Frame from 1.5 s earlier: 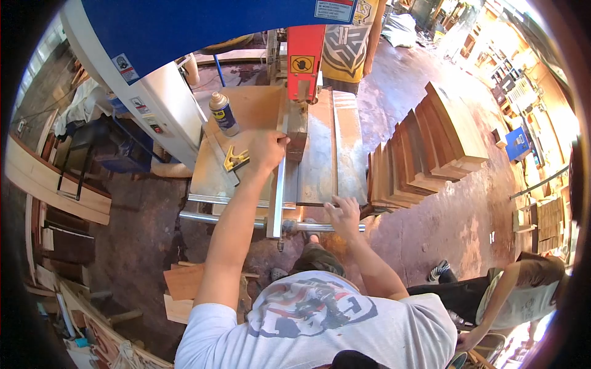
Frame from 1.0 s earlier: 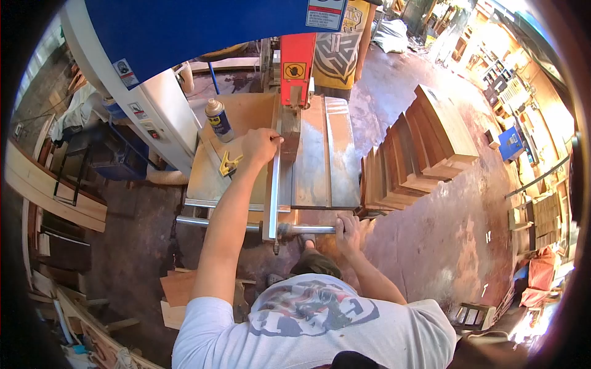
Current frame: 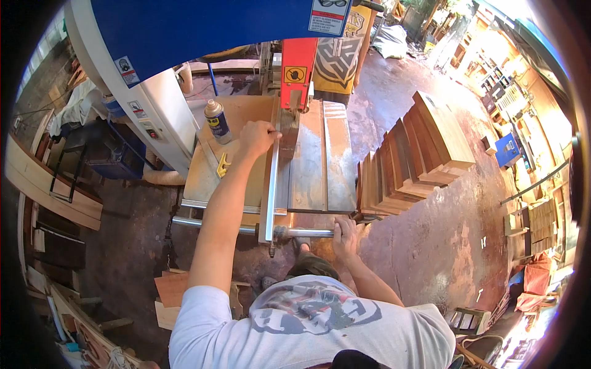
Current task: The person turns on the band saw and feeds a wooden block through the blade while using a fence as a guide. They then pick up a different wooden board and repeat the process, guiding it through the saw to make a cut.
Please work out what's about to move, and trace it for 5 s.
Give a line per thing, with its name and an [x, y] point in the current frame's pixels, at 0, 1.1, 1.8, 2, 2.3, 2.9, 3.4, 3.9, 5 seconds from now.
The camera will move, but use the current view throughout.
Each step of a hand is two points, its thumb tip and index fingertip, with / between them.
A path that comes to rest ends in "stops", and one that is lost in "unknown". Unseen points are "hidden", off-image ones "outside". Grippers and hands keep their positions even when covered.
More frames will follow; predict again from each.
dark-edged wooden block: [288, 135] [453, 129] stops
reddish-brown wooden block: [174, 289] [174, 289] [174, 289] [174, 289] [174, 289] [173, 298] [190, 346] [239, 275] [287, 187]
left hand: [280, 134]/[273, 133] [217, 198]/[211, 194] [206, 318]/[213, 321] [202, 325]/[212, 329] [184, 298]/[189, 305] [191, 309]/[190, 320] [174, 361]/[158, 356] outside/[160, 319] [298, 232]/[282, 209]
right hand: [338, 225]/[337, 219] [340, 230]/[338, 219] [340, 267]/[337, 257] [355, 273]/[353, 266] [357, 279]/[355, 273] [352, 276]/[352, 270] [214, 326]/[185, 300] [259, 283]/[236, 262] [298, 249]/[297, 208]

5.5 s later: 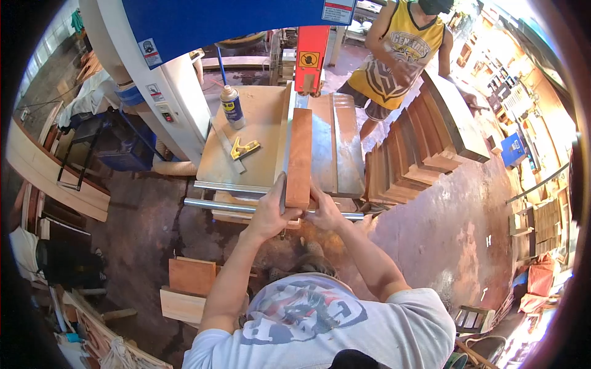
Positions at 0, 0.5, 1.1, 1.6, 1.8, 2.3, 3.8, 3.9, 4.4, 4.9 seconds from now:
reddish-brown wooden block: [299, 159] [301, 154] [301, 152] [301, 150] [302, 148] [302, 143] [301, 135] [301, 134] [302, 131] [301, 127]
left hand: [302, 212]/[283, 173] [299, 202]/[287, 171] [300, 201]/[285, 173] [301, 198]/[287, 169] [301, 195]/[286, 163] [301, 186]/[289, 156] [301, 170]/[294, 140] [301, 170]/[295, 139] [303, 166]/[295, 136] [303, 159]/[295, 131]
right hand: [299, 217]/[307, 173] [303, 209]/[307, 167] [302, 209]/[306, 168] [301, 207]/[304, 170] [301, 205]/[305, 168] [301, 198]/[305, 158] [299, 181]/[306, 143] [299, 181]/[306, 143] [301, 176]/[305, 139] [301, 170]/[304, 133]

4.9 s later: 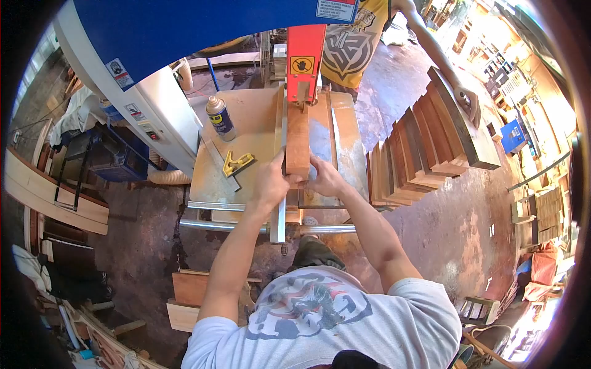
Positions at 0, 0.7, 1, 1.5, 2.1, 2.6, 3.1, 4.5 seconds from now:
left hand: [302, 179]/[291, 147] [302, 168]/[293, 136] [302, 164]/[293, 132] [303, 160]/[289, 129] [289, 193]/[276, 168] [295, 216]/[284, 188] [295, 214]/[282, 188] [281, 211]/[277, 190]
right hand: [300, 188]/[302, 145] [300, 177]/[302, 136] [300, 173]/[303, 134] [300, 168]/[302, 131] [302, 164]/[307, 123] [302, 161]/[305, 122] [302, 156]/[305, 119] [314, 135]/[303, 113]

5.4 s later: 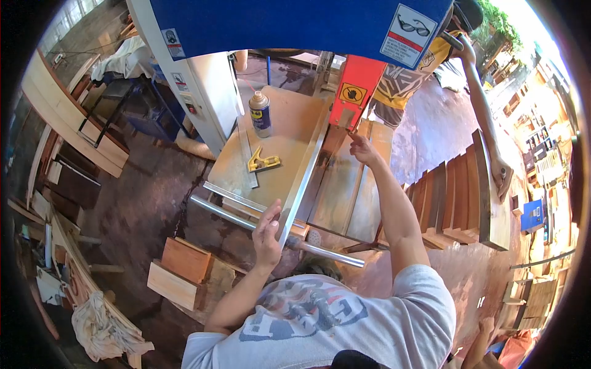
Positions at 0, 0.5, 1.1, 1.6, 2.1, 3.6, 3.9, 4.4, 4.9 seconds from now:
orange-brown wooden block: [187, 260] [187, 260] [187, 260] [186, 264] [188, 285] [303, 211] [312, 196] [319, 189] [321, 186]
left hand: [274, 223]/[277, 205] [195, 287]/[194, 290] [197, 269]/[194, 281] [198, 282]/[196, 282] [172, 301]/[163, 294] [307, 262]/[281, 244] [304, 258]/[294, 217] [304, 247]/[298, 201] [307, 242]/[300, 197]
right hand: [354, 150]/[349, 133] [405, 225]/[412, 215] [267, 281]/[269, 274] [187, 259]/[191, 252] [191, 284]/[200, 279] [293, 266]/[321, 226] [298, 254]/[325, 206] [300, 247]/[324, 198] [303, 245]/[325, 195]

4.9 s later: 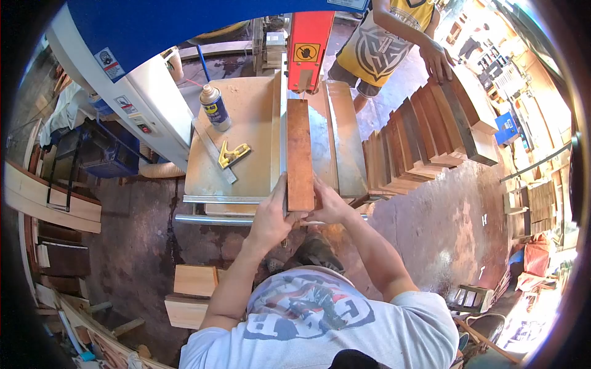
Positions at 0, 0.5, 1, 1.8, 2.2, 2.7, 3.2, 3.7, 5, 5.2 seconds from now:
orange-brown wooden block: [300, 155] [299, 149] [298, 142] [299, 137] [298, 134] [298, 130] [297, 127] [298, 124] stops
left hand: [309, 214]/[285, 172] [307, 206]/[282, 165] [306, 196]/[283, 156] [307, 184]/[287, 144] [306, 178]/[287, 139] [306, 170]/[288, 132] [304, 163]/[289, 125] [300, 156]/[288, 119] [288, 137]/[284, 124] [287, 134]/[283, 124]
right hand: [304, 220]/[307, 163] [302, 213]/[301, 167] [302, 205]/[299, 160] [300, 193]/[302, 143] [301, 188]/[302, 135] [302, 180]/[301, 128] [301, 174]/[302, 121] [301, 169]/[303, 116] [301, 155]/[300, 106] [301, 153]/[300, 104]

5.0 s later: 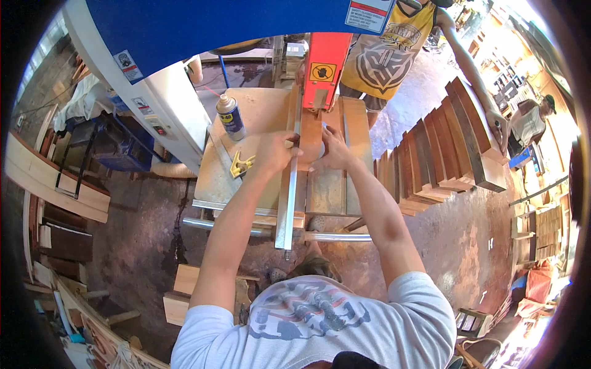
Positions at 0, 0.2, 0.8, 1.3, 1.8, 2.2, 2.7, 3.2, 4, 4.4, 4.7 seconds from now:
pale short wooden board: [188, 280] [188, 280] [188, 280] [188, 280] [188, 280] [188, 280] [188, 280] [188, 280] [204, 283] [211, 285] [214, 289]
left hand: [300, 153]/[297, 140] [299, 151]/[296, 140] [300, 144]/[295, 136] [300, 140]/[293, 133] [299, 137]/[289, 129] [299, 134]/[288, 125] [271, 156]/[267, 155] [223, 299]/[224, 305] [220, 279]/[203, 291] [217, 279]/[202, 269] [222, 282]/[204, 286]
right hand: [312, 171]/[315, 122] [312, 169]/[315, 121] [326, 149]/[318, 119] [339, 153]/[334, 123] [373, 227]/[373, 204] [376, 238]/[377, 217] [378, 239]/[386, 221] [354, 254]/[351, 238] [372, 273]/[370, 266] [367, 271]/[369, 259] [350, 277]/[348, 266]

